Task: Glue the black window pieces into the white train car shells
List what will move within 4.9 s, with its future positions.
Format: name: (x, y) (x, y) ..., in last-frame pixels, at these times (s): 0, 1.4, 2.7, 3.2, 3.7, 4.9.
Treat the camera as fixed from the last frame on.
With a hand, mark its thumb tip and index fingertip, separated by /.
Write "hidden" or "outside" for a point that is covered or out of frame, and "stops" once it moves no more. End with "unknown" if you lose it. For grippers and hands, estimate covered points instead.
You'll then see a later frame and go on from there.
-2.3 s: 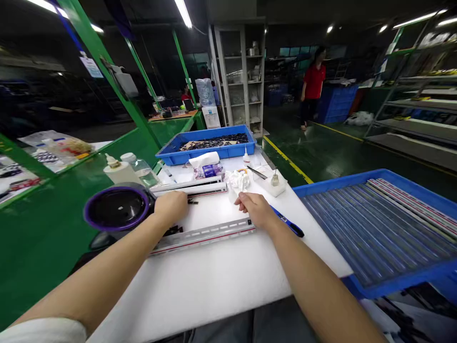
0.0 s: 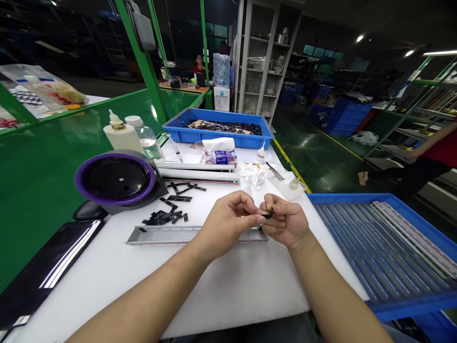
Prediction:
white train car shell with red stripe: (194, 234) (194, 234) (151, 251) (152, 247) (151, 242) (156, 240)
small black window piece: (268, 214) (275, 199) hidden (260, 221) stops
small white glue bottle with long nozzle: (256, 181) (256, 181) (256, 181) (256, 181) (261, 186) (263, 194)
left hand: (268, 219)/(250, 212) (197, 205)/(197, 206) (216, 224)/(229, 219) (219, 220)/(232, 215) (225, 215)/(234, 210) (221, 220)/(235, 217)
right hand: (273, 208)/(273, 210) (270, 195)/(273, 196) (251, 225)/(245, 223) (245, 195)/(250, 179) (261, 178)/(254, 173) (250, 188)/(250, 198)

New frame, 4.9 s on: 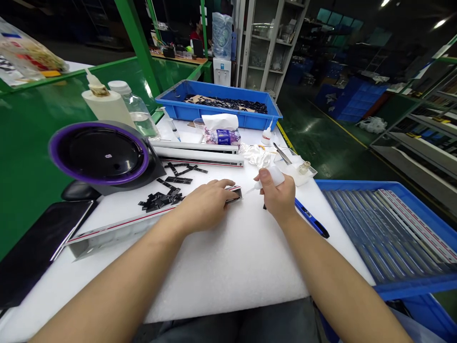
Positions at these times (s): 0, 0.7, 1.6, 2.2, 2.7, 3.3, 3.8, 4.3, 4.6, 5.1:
small white glue bottle with long nozzle: (272, 177) (272, 177) (273, 176) (289, 169) (275, 164) (260, 172) (254, 176) stops
thin metal applicator needle: hidden hidden hidden hidden hidden hidden (313, 165) (254, 186) (247, 190) (247, 189)
right hand: (259, 170)/(257, 182) (259, 169)/(256, 183) (261, 167)/(258, 180) (288, 156)/(273, 171) (271, 164)/(271, 153) (269, 168)/(273, 155) (311, 153)/(311, 157) (263, 169)/(268, 179) (249, 178)/(256, 188) (248, 179)/(254, 189)

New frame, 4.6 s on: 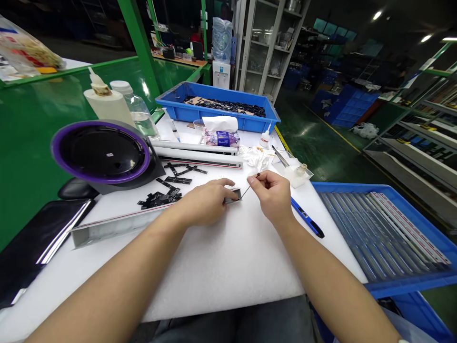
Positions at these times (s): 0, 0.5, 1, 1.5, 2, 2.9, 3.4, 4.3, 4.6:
white train car shell with red stripe: (154, 218) (154, 218) (155, 218) (155, 218) (154, 217) (154, 215) (155, 213) (219, 234) (226, 227)
small black window piece: (264, 206) (264, 206) (264, 206) (264, 206) (264, 206) (265, 204) (266, 203) (282, 222) (289, 229)
thin metal applicator needle: (247, 190) (247, 189) (248, 188) (247, 189) (268, 174) hidden hidden hidden hidden
left hand: (224, 204)/(239, 200) (224, 204)/(239, 201) (223, 204)/(239, 200) (223, 204)/(239, 200) (225, 205)/(238, 200) (231, 200)/(239, 197) (230, 201)/(239, 198) (271, 257)/(279, 245) (146, 258)/(165, 229)
right hand: (249, 178)/(255, 188) (248, 179)/(253, 189) (249, 179)/(254, 190) (248, 180)/(253, 190) (276, 165)/(278, 175) (273, 208)/(267, 202) (265, 210)/(267, 206) (296, 160)/(295, 161) (284, 164)/(282, 163)

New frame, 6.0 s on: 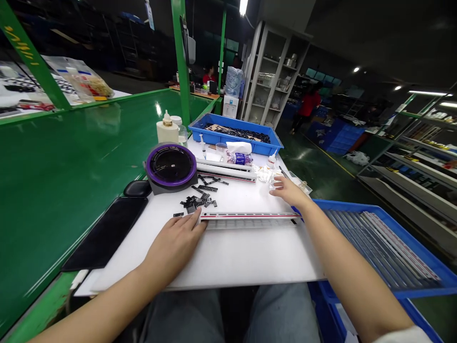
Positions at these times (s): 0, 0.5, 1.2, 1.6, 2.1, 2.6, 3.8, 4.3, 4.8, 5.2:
white train car shell with red stripe: (241, 219) (236, 221) (247, 219) (239, 220) (237, 220) (244, 218) (266, 223) stops
small white glue bottle with long nozzle: (274, 189) (253, 179) (262, 184) (257, 190) (249, 196) (257, 187) (237, 210) stops
left hand: (191, 232)/(205, 226) (194, 230)/(207, 221) (208, 223)/(211, 220) (215, 226)/(209, 224) (216, 225)/(208, 224) (208, 224)/(208, 220) (219, 229)/(209, 228) stops
right hand: (269, 192)/(272, 179) (258, 176)/(254, 158) (261, 185)/(262, 192) (257, 180)/(248, 192) (246, 184)/(236, 200) (269, 170)/(252, 187) (223, 207)/(222, 217) stops

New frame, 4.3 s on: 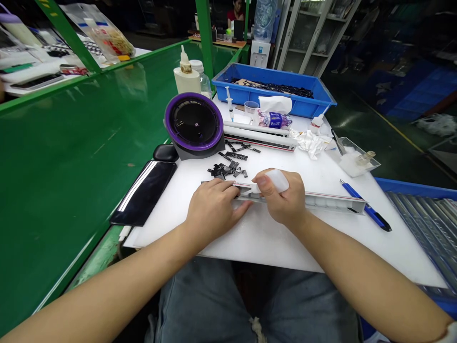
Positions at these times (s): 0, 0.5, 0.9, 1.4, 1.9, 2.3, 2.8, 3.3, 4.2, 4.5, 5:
white train car shell with red stripe: (309, 200) (310, 200) (310, 200) (311, 201) (312, 201) (310, 200) (310, 200) (312, 200) (275, 196) stops
small white glue bottle with long nozzle: (273, 182) (275, 180) (277, 179) (279, 178) (280, 178) (277, 178) (279, 178) (280, 178) (351, 142) (322, 158) (318, 160)
right hand: (256, 176)/(255, 192) (258, 174)/(256, 191) (260, 174)/(258, 190) (261, 172)/(259, 189) (262, 173)/(261, 189) (259, 174)/(259, 192) (260, 173)/(261, 190) (262, 173)/(262, 189) (346, 143)/(343, 135) (320, 165)/(321, 157) (387, 141)/(389, 139)

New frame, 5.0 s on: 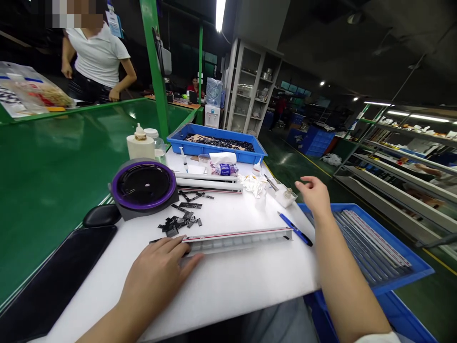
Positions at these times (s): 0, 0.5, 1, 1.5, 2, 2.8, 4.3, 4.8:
thin metal applicator needle: hidden (294, 196) (197, 260) (217, 237) hidden hidden (297, 186) hidden
right hand: (294, 185)/(297, 182) (299, 181)/(303, 185) (206, 253)/(204, 258) (233, 231)/(232, 234) unknown

